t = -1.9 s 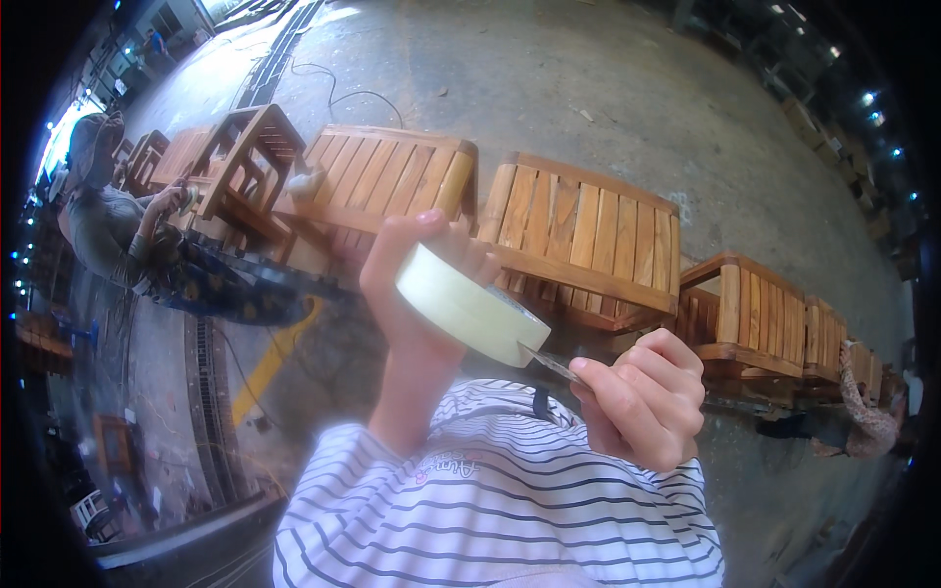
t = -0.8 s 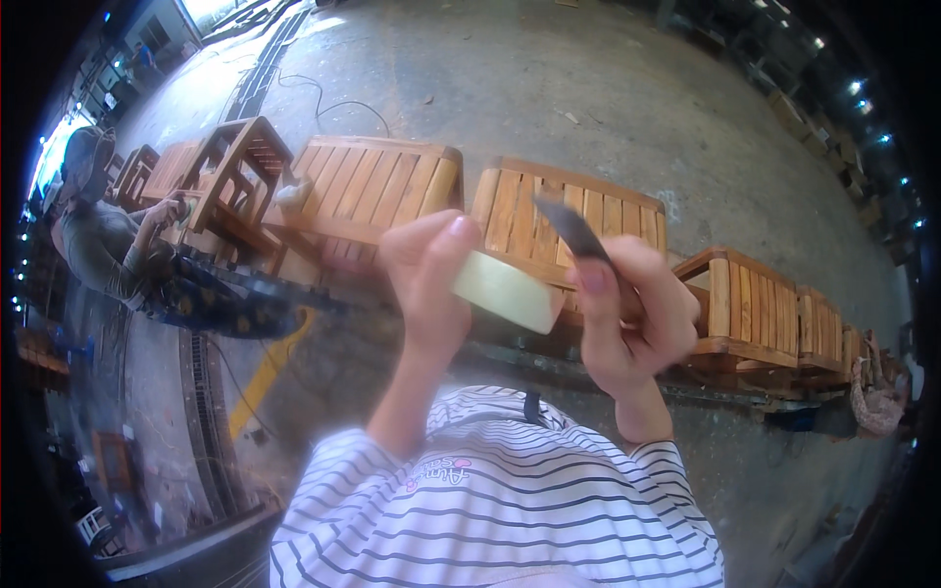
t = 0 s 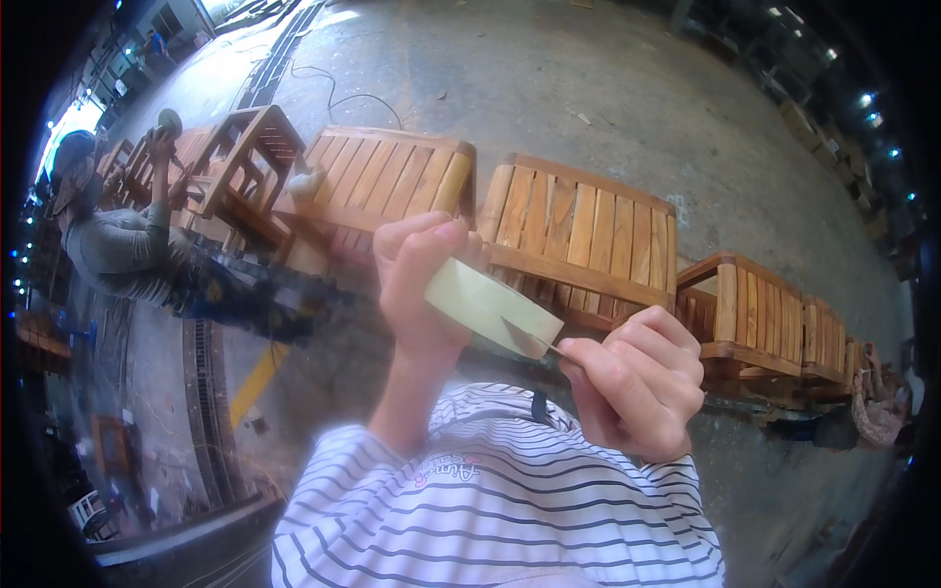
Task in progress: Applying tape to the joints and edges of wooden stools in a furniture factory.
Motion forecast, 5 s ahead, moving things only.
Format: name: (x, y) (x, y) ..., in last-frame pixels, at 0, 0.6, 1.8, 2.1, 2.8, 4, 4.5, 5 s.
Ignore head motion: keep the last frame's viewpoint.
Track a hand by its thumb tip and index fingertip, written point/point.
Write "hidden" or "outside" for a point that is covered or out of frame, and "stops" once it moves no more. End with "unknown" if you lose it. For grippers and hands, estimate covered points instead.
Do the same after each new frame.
roll of masking tape: (493, 309) (494, 308) (511, 282) (507, 295) (493, 315) (380, 275) (319, 395) (306, 244)
small metal blade: (544, 345) (561, 358) (611, 298) (564, 342) (556, 364) (584, 295) (302, 167) hidden
left hand: (438, 226)/(427, 274) (438, 220)/(432, 257) (454, 203)/(461, 247) (457, 219)/(456, 262) (431, 239)/(441, 270) (327, 215)/(338, 251) (300, 374)/(312, 381) (275, 219)/(290, 208)
right hand: (569, 357)/(571, 338) (579, 368)/(586, 353) (603, 310)/(610, 305) (578, 350)/(583, 350) (571, 375)/(578, 367) (577, 317)/(571, 300) (314, 173)/(306, 166) (386, 346)/(394, 345)

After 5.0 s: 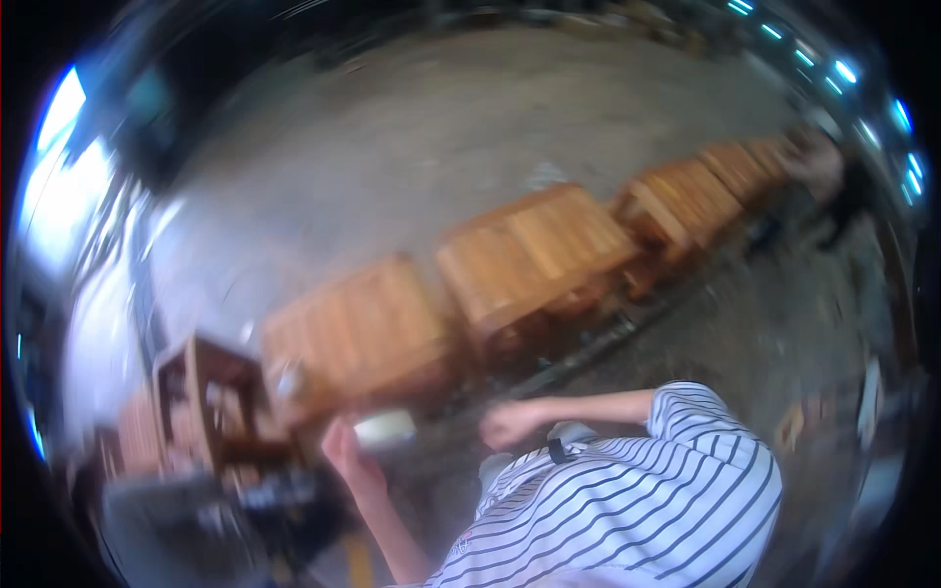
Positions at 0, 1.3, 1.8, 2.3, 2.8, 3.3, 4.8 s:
roll of masking tape: (384, 431) (865, 219) (864, 220) (869, 221) (876, 225) (885, 218) (845, 177)
left hand: (340, 432)/(336, 413) (860, 213)/(860, 203) (858, 215)/(860, 207) (864, 217)/(866, 213) (870, 221)/(872, 217) (881, 216)/(882, 210) (846, 177)/(844, 174)
right hand: (493, 451)/(493, 445) (854, 224)/(857, 220) (858, 222)/(861, 220) (865, 221)/(867, 220) (873, 223)/(874, 222) (882, 219)/(883, 218) (846, 179)/(844, 179)

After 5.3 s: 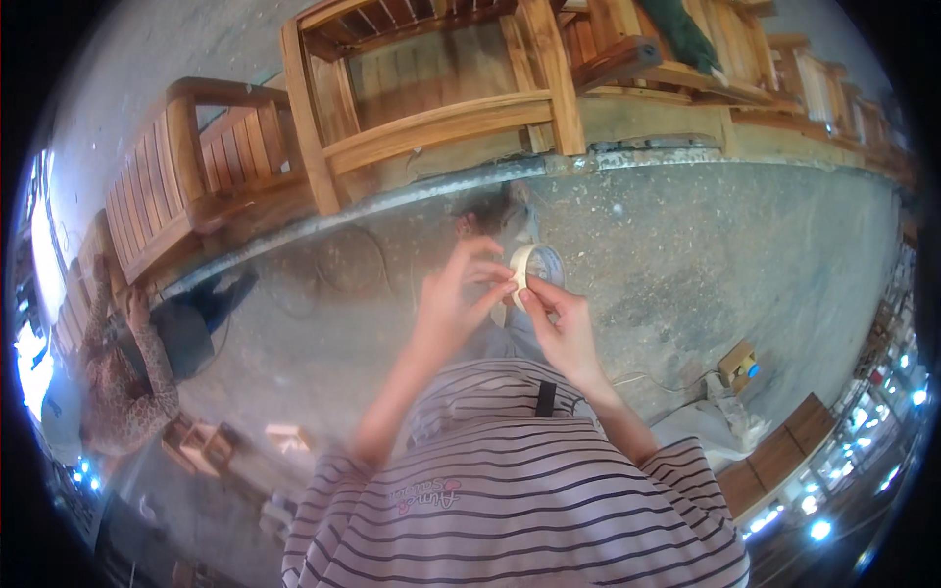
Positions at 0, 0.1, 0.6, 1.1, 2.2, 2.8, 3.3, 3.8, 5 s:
roll of masking tape: (535, 275) (536, 252) (556, 174) (522, 103) (394, 112) (359, 133) (373, 134) (432, 123) (559, 163)
left hand: (509, 284)/(498, 252) (505, 265)/(496, 224) (543, 190)/(551, 143) (512, 118)/(481, 82) (400, 121)/(386, 92) (360, 141)/(362, 119) (365, 136)/(382, 117) (438, 273)/(444, 278) (544, 165)/(533, 143)
right hand: (525, 294)/(516, 277) (525, 271)/(516, 259) (555, 189)/(542, 177) (532, 140)/(522, 132) (405, 105)/(405, 95) (365, 126)/(364, 120) (379, 137)/(376, 122) (447, 135)/(441, 100) (563, 167)/(560, 165)

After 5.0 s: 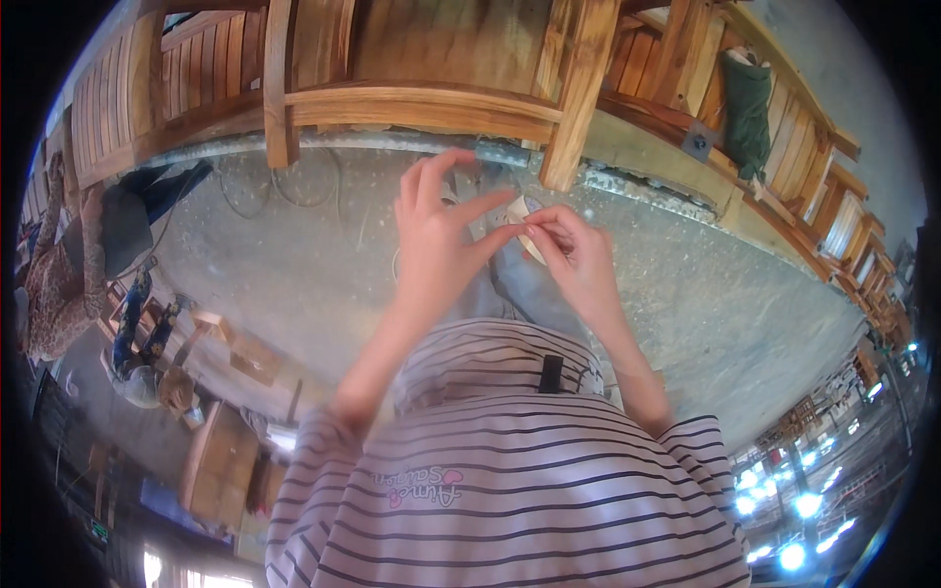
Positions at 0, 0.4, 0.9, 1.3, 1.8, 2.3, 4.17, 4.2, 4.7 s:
roll of masking tape: (526, 228) (559, 210) (547, 230) (544, 231) (553, 223) (576, 213) (307, 62) (309, 61) (356, 61)
small piece of masking tape: hidden hidden (452, 183) (434, 95) (437, 92) hidden (409, 81) stops
left hand: (508, 227)/(506, 200) (525, 223)/(526, 213) (481, 185)/(471, 177) (441, 96)/(429, 97) (437, 94)/(350, 113) (460, 37)/(440, 18) (286, 81)/(279, 67) (290, 82)/(283, 67) (280, 18)/(281, 20)
right hand: (530, 231)/(528, 225) (543, 223)/(550, 219) (551, 245)/(554, 246) (551, 244)/(553, 242) (561, 235)/(562, 234) (584, 230)/(584, 227) (309, 76)/(313, 73) (309, 75)/(314, 71) (354, 64)/(357, 70)

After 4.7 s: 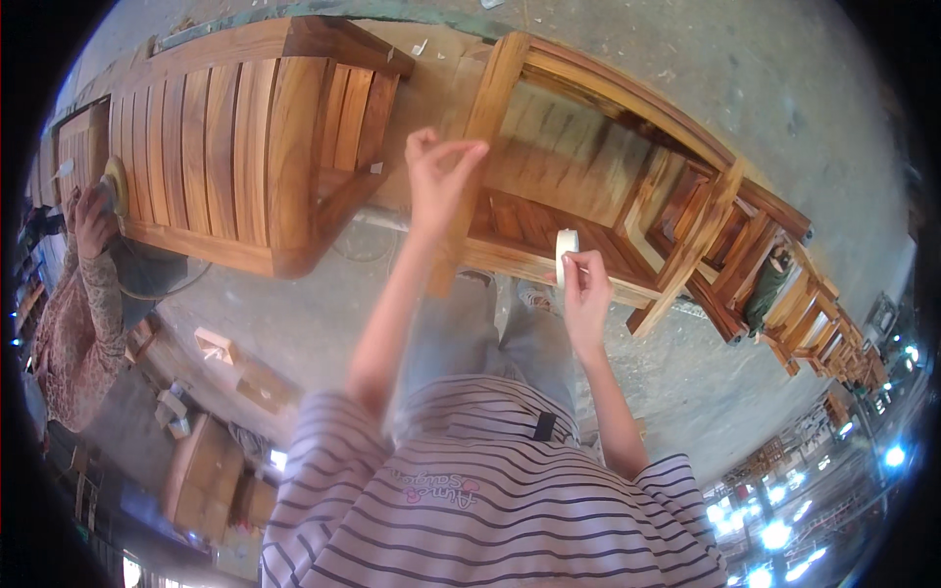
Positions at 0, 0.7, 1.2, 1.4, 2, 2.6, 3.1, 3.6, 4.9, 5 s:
roll of masking tape: (568, 256) (650, 286) (678, 306) (691, 320) (691, 323) (606, 208) (523, 151) (541, 157) (508, 293) (518, 304)
left hand: (480, 151)/(471, 146) (523, 68)/(500, 28) (633, 256)/(639, 225) (624, 247)/(629, 218) (609, 266)/(614, 244) (580, 277)/(598, 270) (493, 272)/(469, 244) (461, 245)/(445, 235) (454, 288)/(470, 284) (472, 315)/(490, 314)
right hand: (568, 261)/(566, 264) (660, 286)/(659, 285) (693, 315)/(690, 313) (703, 329)/(702, 326) (705, 328)/(702, 325) (618, 195)/(618, 190) (504, 113)/(516, 114) (549, 126)/(544, 138) (521, 302)/(522, 281) (530, 326)/(534, 298)

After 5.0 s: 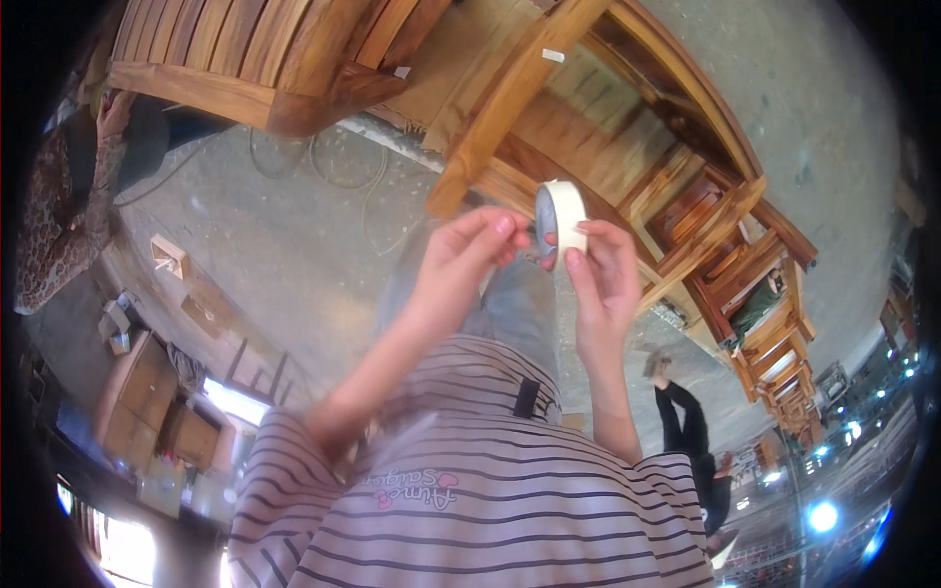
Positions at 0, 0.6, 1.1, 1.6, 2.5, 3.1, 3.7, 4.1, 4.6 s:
roll of masking tape: (560, 223) (678, 324) (686, 345) (685, 339) (690, 334) (666, 329) (601, 149) (522, 95) (728, 239)
slatted wooden stool: (600, 147) (600, 147) (600, 147) (600, 147) (600, 147) (600, 147) (600, 147) (624, 148) (636, 165)
small piece of masking tape: (553, 56) (553, 56) (553, 56) (553, 56) (553, 56) (553, 56) (553, 56) (579, 78) hidden
left hand: (503, 223)/(521, 229) (651, 364)/(651, 347) (666, 369)/(686, 357) (676, 359)/(683, 348) (681, 348)/(688, 343) (655, 258)/(647, 252) (540, 54)/(472, 6) (484, 88)/(476, 84) (739, 457)/(772, 320)
right hand: (569, 252)/(578, 221) (665, 379)/(693, 346) (674, 377)/(695, 355) (675, 356)/(678, 350) (682, 349)/(684, 347) (664, 344)/(666, 342) (612, 142)/(608, 141) (571, 109)/(555, 98) (760, 246)/(752, 231)

